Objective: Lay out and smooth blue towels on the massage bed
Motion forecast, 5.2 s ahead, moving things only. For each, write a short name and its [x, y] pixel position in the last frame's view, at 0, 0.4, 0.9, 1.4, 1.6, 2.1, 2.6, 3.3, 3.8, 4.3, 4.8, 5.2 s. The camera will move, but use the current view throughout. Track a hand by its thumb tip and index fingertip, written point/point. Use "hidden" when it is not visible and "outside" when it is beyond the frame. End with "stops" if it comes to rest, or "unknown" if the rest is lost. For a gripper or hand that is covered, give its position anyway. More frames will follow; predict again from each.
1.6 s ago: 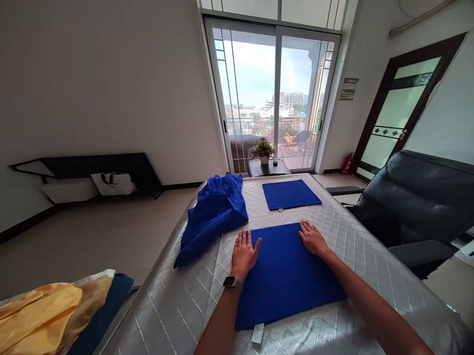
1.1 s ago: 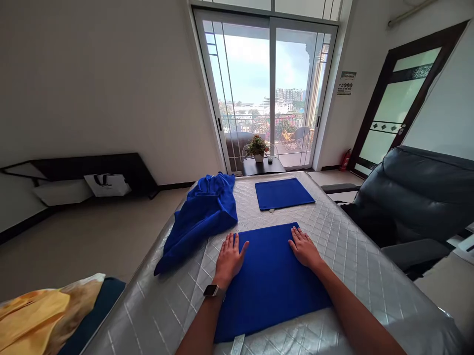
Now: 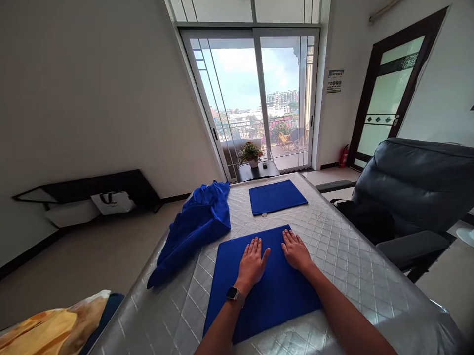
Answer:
left hand: [268, 252]/[261, 239] [236, 256]/[228, 246] [237, 256]/[227, 246] [237, 256]/[227, 247] [237, 256]/[227, 246] [247, 251]/[237, 241] [289, 231]/[289, 227] [279, 238]/[274, 228] [235, 247]/[231, 238] stops
right hand: [282, 244]/[283, 232] [283, 245]/[284, 233] [280, 237]/[281, 227] [281, 235]/[283, 225] [281, 235]/[283, 225] [284, 234]/[286, 224] [287, 236]/[285, 225] [284, 234]/[286, 224] [285, 235]/[287, 224] [285, 235]/[287, 225] [287, 238]/[288, 227] [286, 245]/[289, 233]

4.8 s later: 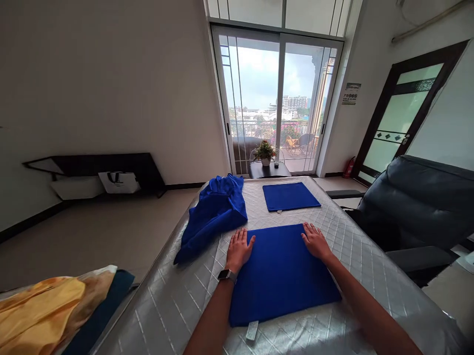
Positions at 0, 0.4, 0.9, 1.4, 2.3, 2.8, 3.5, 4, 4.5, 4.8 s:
left hand: [254, 237]/[247, 229] [254, 237]/[246, 228] [270, 235]/[264, 228] [309, 246]/[300, 234] [258, 252]/[248, 241] [259, 252]/[248, 241] [271, 253]/[262, 239] [317, 252]/[312, 238] [272, 263]/[266, 247] [253, 268]/[245, 252]
right hand: [302, 234]/[303, 224] [302, 240]/[303, 230] [301, 239]/[303, 229] [302, 241]/[303, 230] [302, 241]/[303, 230] [307, 248]/[308, 236] [307, 254]/[308, 241] stops

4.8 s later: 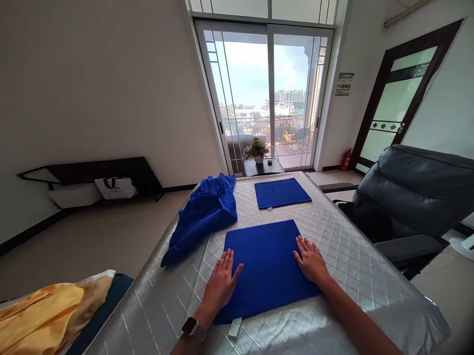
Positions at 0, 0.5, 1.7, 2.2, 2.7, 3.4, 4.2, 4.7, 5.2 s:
left hand: [240, 268]/[233, 252] [241, 268]/[233, 251] [306, 265]/[300, 246] [245, 290]/[240, 267] [240, 295]/[231, 271] [300, 290]/[293, 263] [267, 292]/[259, 268] [235, 300]/[225, 278] [237, 300]/[225, 277]
right hand: [295, 252]/[296, 238] [296, 256]/[297, 241] [302, 265]/[299, 248] [300, 264]/[300, 248] [303, 272]/[302, 255] [303, 280]/[304, 261] [303, 280]/[305, 261] [304, 280]/[305, 262] [293, 246]/[295, 234]

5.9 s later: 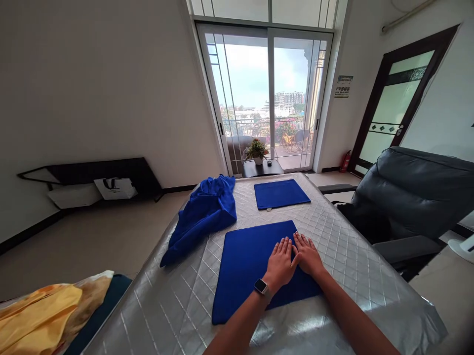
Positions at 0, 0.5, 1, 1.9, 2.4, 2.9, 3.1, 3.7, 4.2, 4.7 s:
left hand: [298, 257]/[292, 241] [268, 253]/[260, 241] [238, 252]/[230, 241] [238, 253]/[229, 242] [246, 248]/[236, 238] [291, 234]/[287, 226] [279, 238]/[274, 227] [240, 243]/[231, 235] stops
right hand: [294, 248]/[293, 236] [293, 247]/[294, 235] [293, 248]/[294, 235] [286, 232]/[288, 222] stops

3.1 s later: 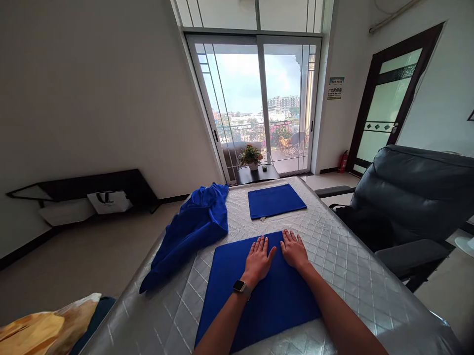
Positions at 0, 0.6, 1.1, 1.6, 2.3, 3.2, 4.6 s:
left hand: [274, 250]/[269, 238] [231, 259]/[222, 249] [229, 258]/[222, 248] [229, 258]/[220, 249] [276, 259]/[274, 243] [232, 258]/[223, 248] [284, 244]/[280, 233]

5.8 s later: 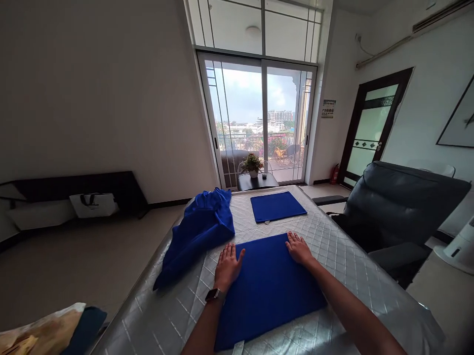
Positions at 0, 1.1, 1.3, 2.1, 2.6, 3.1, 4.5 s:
left hand: [244, 251]/[234, 243] [273, 261]/[264, 249] [245, 269]/[234, 257] [248, 269]/[235, 257] [304, 268]/[295, 253] [249, 291]/[242, 271] [309, 278]/[302, 259]
right hand: [288, 243]/[288, 233] [293, 252]/[293, 241] [293, 252]/[293, 241] [297, 264]/[297, 251] [298, 263]/[295, 250] [298, 264]/[297, 251] [305, 280]/[301, 263]

